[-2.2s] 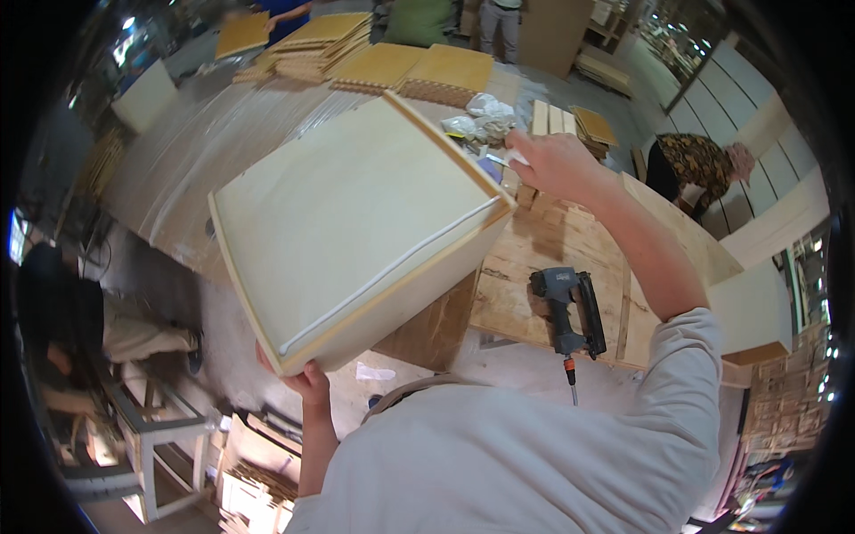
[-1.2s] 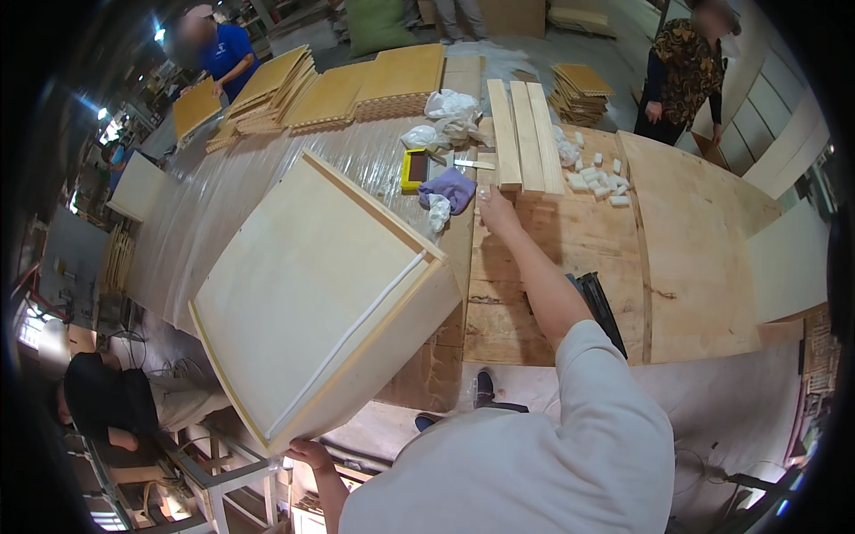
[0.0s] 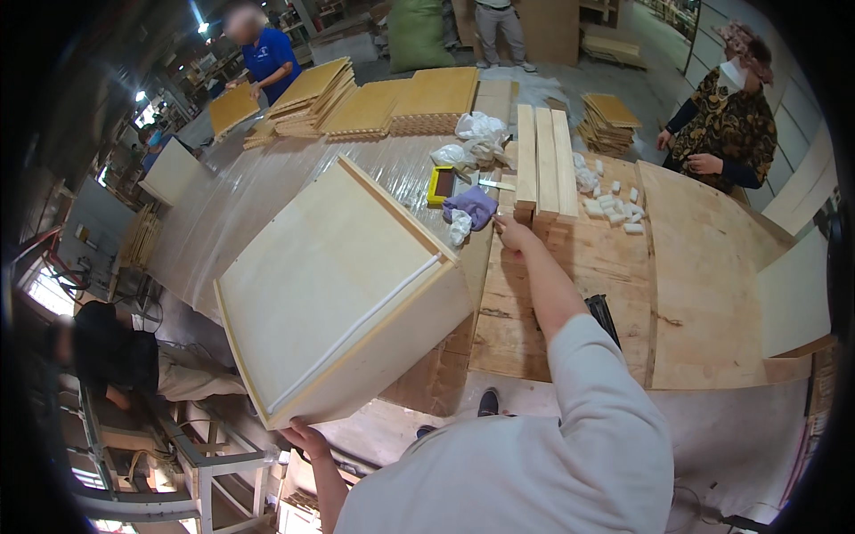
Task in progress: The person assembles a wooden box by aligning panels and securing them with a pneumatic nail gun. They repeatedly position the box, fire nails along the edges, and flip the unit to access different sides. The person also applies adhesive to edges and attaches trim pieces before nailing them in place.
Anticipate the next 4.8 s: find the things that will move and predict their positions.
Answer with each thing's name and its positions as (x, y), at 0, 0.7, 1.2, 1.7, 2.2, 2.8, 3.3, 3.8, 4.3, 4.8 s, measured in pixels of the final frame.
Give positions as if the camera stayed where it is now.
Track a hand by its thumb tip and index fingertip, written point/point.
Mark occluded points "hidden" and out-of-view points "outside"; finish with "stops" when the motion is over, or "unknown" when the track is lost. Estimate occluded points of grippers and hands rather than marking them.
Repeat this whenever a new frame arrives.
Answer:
wooden trim strip: (564, 163) (564, 163) (564, 163) (564, 163) (581, 153) (595, 150) (305, 161) (366, 324) (323, 322) (333, 341)
left hand: (287, 414)/(269, 402) (305, 412)/(283, 396) (305, 413)/(274, 394) (313, 411)/(271, 391) (301, 411)/(268, 399) (252, 419)/(224, 419) (405, 227)/(385, 188) (334, 342)/(375, 335) (326, 328)/(302, 320) (342, 344)/(316, 334)
right hand: (506, 236)/(497, 212) (469, 271)/(423, 260) (468, 303)/(426, 289) (456, 332)/(422, 306) (578, 194)/(590, 188) (595, 171)/(600, 172) (455, 297)/(437, 259) (409, 280)/(348, 268) (386, 281)/(365, 268) (398, 296)/(378, 284)

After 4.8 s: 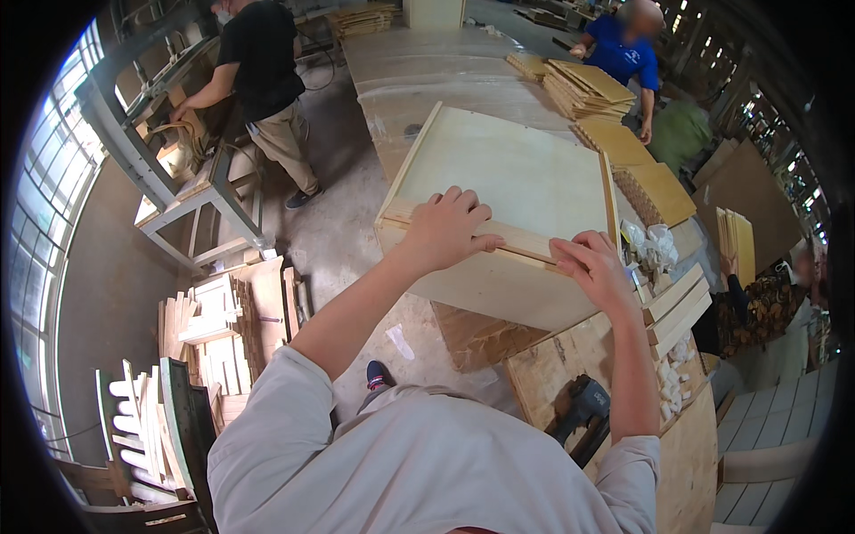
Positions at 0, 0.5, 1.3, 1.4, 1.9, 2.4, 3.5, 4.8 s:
wooden drawer box: (501, 207) (501, 207) (501, 207) (492, 193) (483, 191) (493, 197) (498, 198) (505, 205)
wooden trim strip: (494, 235) (491, 226) (458, 194) (454, 194) (459, 210) (481, 224) (486, 228) (510, 243)
pneumatic nail gun: (584, 417) (584, 417) (584, 417) (584, 417) (584, 425) (585, 367) (539, 351) (536, 358)
left hand: (497, 244)/(483, 217) (452, 246)/(455, 218) (461, 232)/(476, 206) (498, 256)/(516, 232) (494, 269)/(509, 251) (495, 220)/(487, 228) (495, 218)/(488, 225) (537, 268)/(561, 262)
right hand: (563, 264)/(561, 243) (542, 275)/(546, 245) (531, 326)/(548, 303) (566, 372)/(589, 360) (564, 425)/(601, 419) (563, 392)/(564, 390) (524, 379)/(523, 382) (500, 359)/(520, 354)

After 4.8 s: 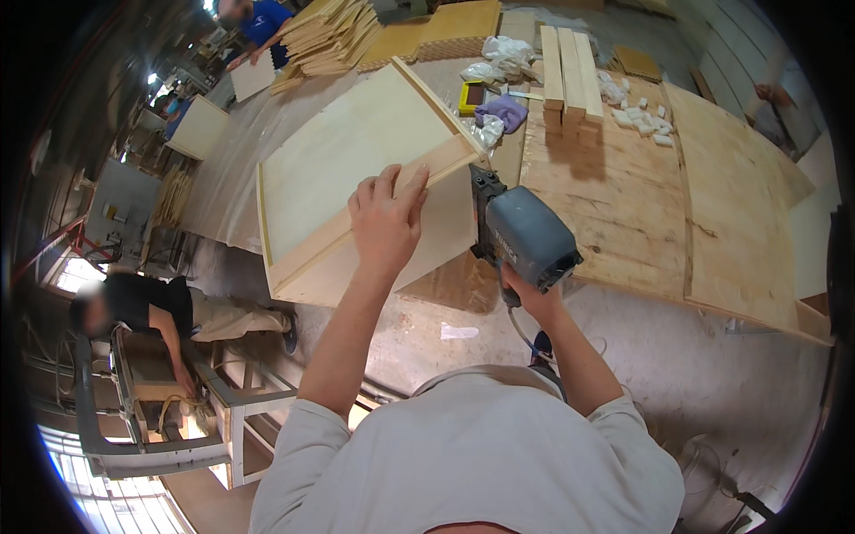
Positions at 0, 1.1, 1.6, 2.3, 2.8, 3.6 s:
wooden drawer box: (367, 180) (381, 176) (387, 176) (377, 179) (379, 178) (353, 196)
wooden trim strip: (367, 214) (388, 189) (390, 177) (395, 172) (394, 177) (398, 189)
pneumatic nail gun: (518, 238) (483, 245) (468, 259) (459, 257) (415, 310) (449, 348)
left hand: (421, 194)/(428, 167) (379, 217)/(377, 195) (363, 234)/(360, 210) (376, 233)/(365, 206) (344, 284)/(320, 241) (322, 262)/(303, 245)
right hand: (497, 272)/(505, 250) (468, 274)/(477, 255) (457, 290)/(462, 282) (451, 288)/(456, 288) (412, 340)/(411, 318) (435, 360)/(435, 341)

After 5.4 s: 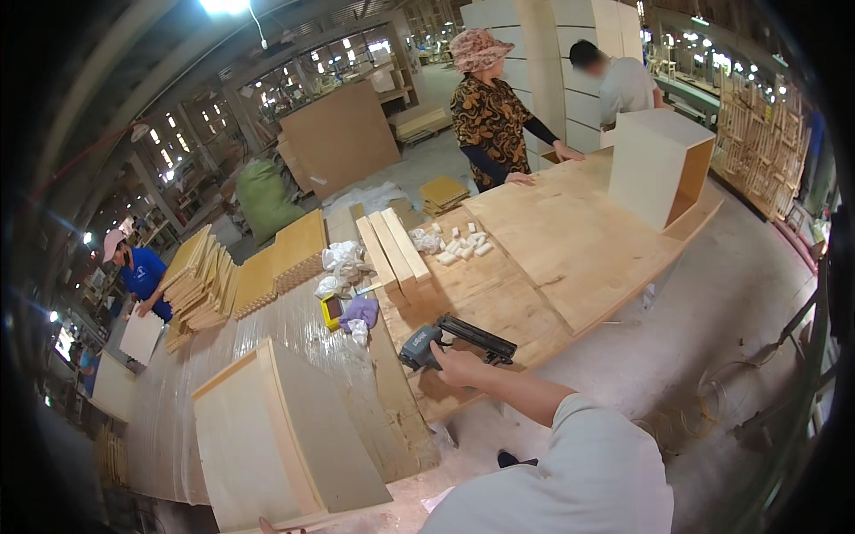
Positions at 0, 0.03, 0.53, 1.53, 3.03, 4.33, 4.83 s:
wooden drawer box: (283, 441) (286, 434) (279, 447) (354, 317) (541, 201) stops
wooden trim strip: (283, 434) (284, 428) (266, 447) (444, 333) (606, 191) hidden hidden
pneumatic nail gun: (452, 347) (452, 340) (465, 348) (465, 348) (465, 348) (437, 336) (436, 343)
left hand: (253, 518)/(250, 522) (251, 514)/(250, 519) outside/(267, 533) (323, 473)/(315, 444) (501, 375)/(502, 372) outside outside
right hand: (441, 375)/(436, 340) (441, 370)/(435, 336) (369, 414)/(365, 402) (469, 310)/(458, 302) (543, 336)/(546, 316) (441, 355)/(424, 336) (438, 359)/(422, 339)

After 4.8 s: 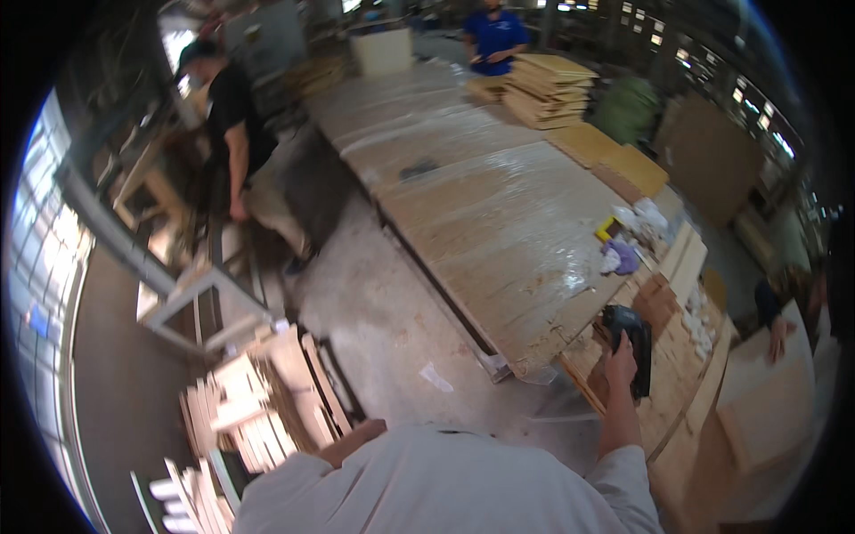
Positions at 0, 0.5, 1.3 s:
pneumatic nail gun: (627, 343) (635, 348) (643, 355)
left hand: (391, 429)/(390, 429) (416, 434)/(411, 434) (417, 467)/(411, 468)

